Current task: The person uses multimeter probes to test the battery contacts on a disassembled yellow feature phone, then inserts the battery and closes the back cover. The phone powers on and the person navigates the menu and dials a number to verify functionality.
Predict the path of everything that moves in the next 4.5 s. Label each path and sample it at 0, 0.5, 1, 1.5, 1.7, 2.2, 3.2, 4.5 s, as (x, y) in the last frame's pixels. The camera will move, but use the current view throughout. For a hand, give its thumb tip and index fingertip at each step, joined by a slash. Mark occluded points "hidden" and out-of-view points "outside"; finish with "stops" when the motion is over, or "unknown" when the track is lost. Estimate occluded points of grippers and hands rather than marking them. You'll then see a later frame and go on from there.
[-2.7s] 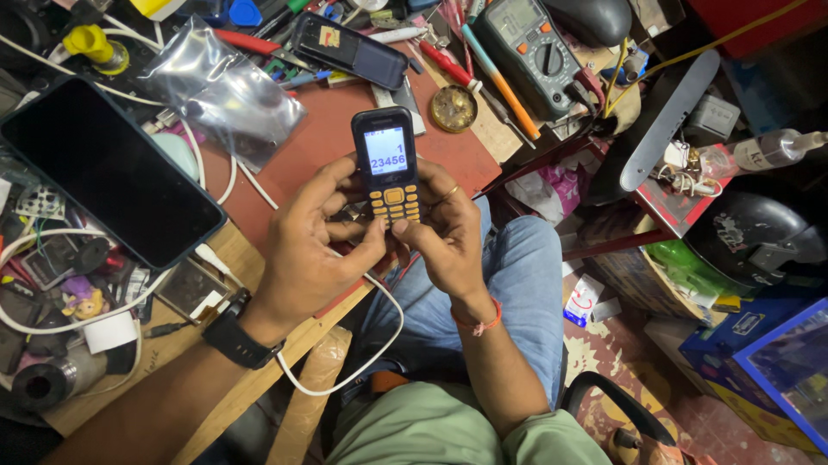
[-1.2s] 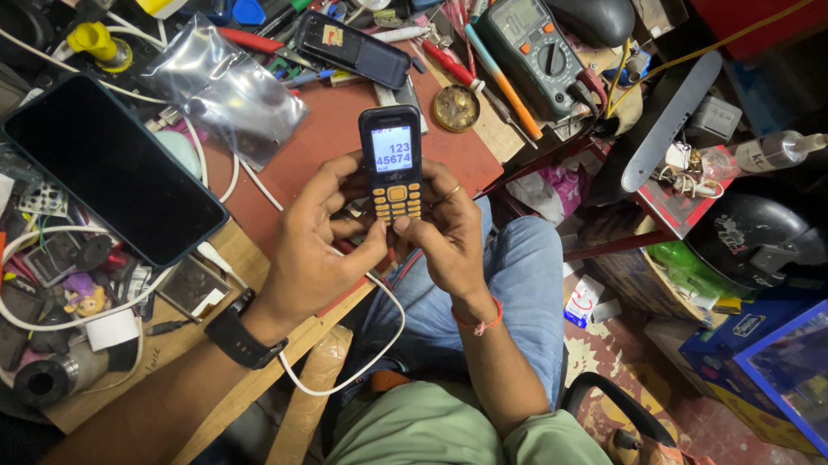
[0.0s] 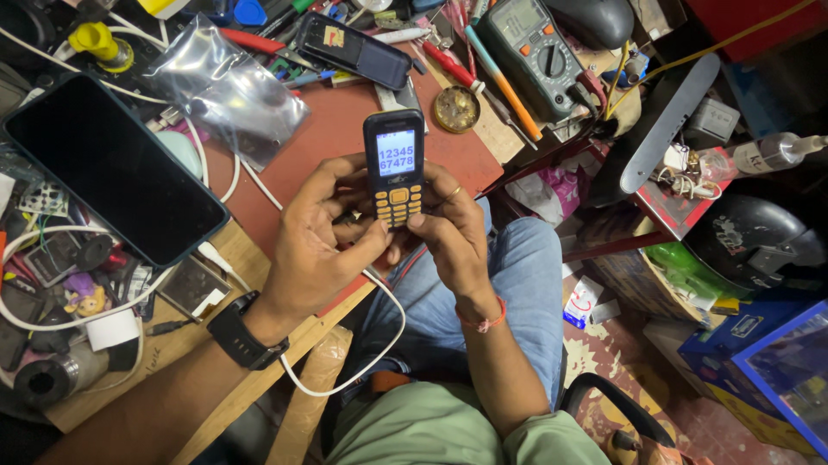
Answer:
left hand: (385, 223)/(379, 164) (384, 226)/(374, 156) (386, 229)/(376, 158) (381, 224)/(371, 158) (382, 223)/(371, 156) (371, 198)/(370, 162) (368, 195)/(372, 172) (363, 196)/(368, 173)
right hand: (416, 218)/(402, 164) (401, 225)/(403, 163) (396, 225)/(402, 167) (392, 221)/(399, 162) (390, 219)/(397, 163) (398, 222)/(400, 165) (400, 228)/(399, 168) (423, 222)/(398, 168)

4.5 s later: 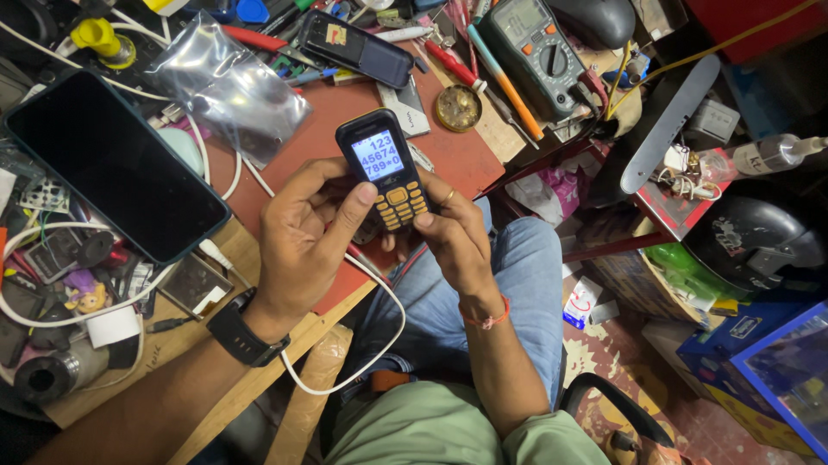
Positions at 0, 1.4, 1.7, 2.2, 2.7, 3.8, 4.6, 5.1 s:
black and yellow feature phone: (386, 173) (391, 180) (398, 188) stops
left hand: (365, 194)/(370, 172) (369, 198)/(372, 176) (376, 205)/(379, 183) (382, 213)/(379, 182) (379, 212)/(376, 178) (381, 216)/(380, 182) stops
right hand: (424, 221)/(400, 167) (422, 220)/(394, 175) (422, 209)/(396, 181) (421, 212)/(397, 183) (418, 214)/(395, 185) (419, 215)/(397, 184) (421, 216)/(398, 187) (417, 217)/(397, 192)

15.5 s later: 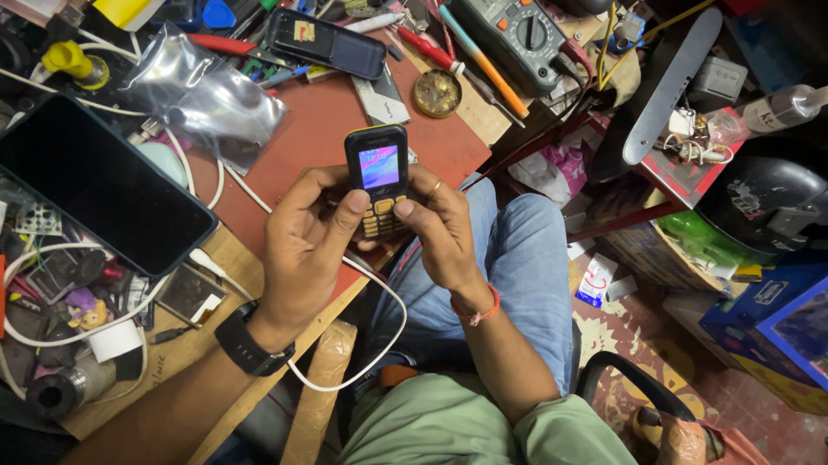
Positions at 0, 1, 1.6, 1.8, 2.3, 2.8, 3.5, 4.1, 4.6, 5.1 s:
black and yellow feature phone: (380, 183) (380, 181) (381, 184) (381, 186) (379, 184) (380, 183) (380, 182) (375, 181) (368, 181) (348, 174)
left hand: (360, 198)/(368, 177) (367, 211)/(363, 177) (367, 213)/(362, 181) (367, 211)/(362, 181) (364, 210)/(361, 181) (364, 209)/(364, 176) (366, 207)/(363, 176) (358, 201)/(362, 177) (345, 187)/(358, 172) (324, 188)/(365, 165)
right hand: (403, 203)/(384, 180) (385, 235)/(384, 169) (408, 212)/(379, 183) (406, 206)/(377, 185) (404, 209)/(374, 181) (405, 207)/(377, 182) (406, 209)/(382, 183) (413, 217)/(377, 177) (404, 232)/(389, 163) (351, 246)/(371, 166)

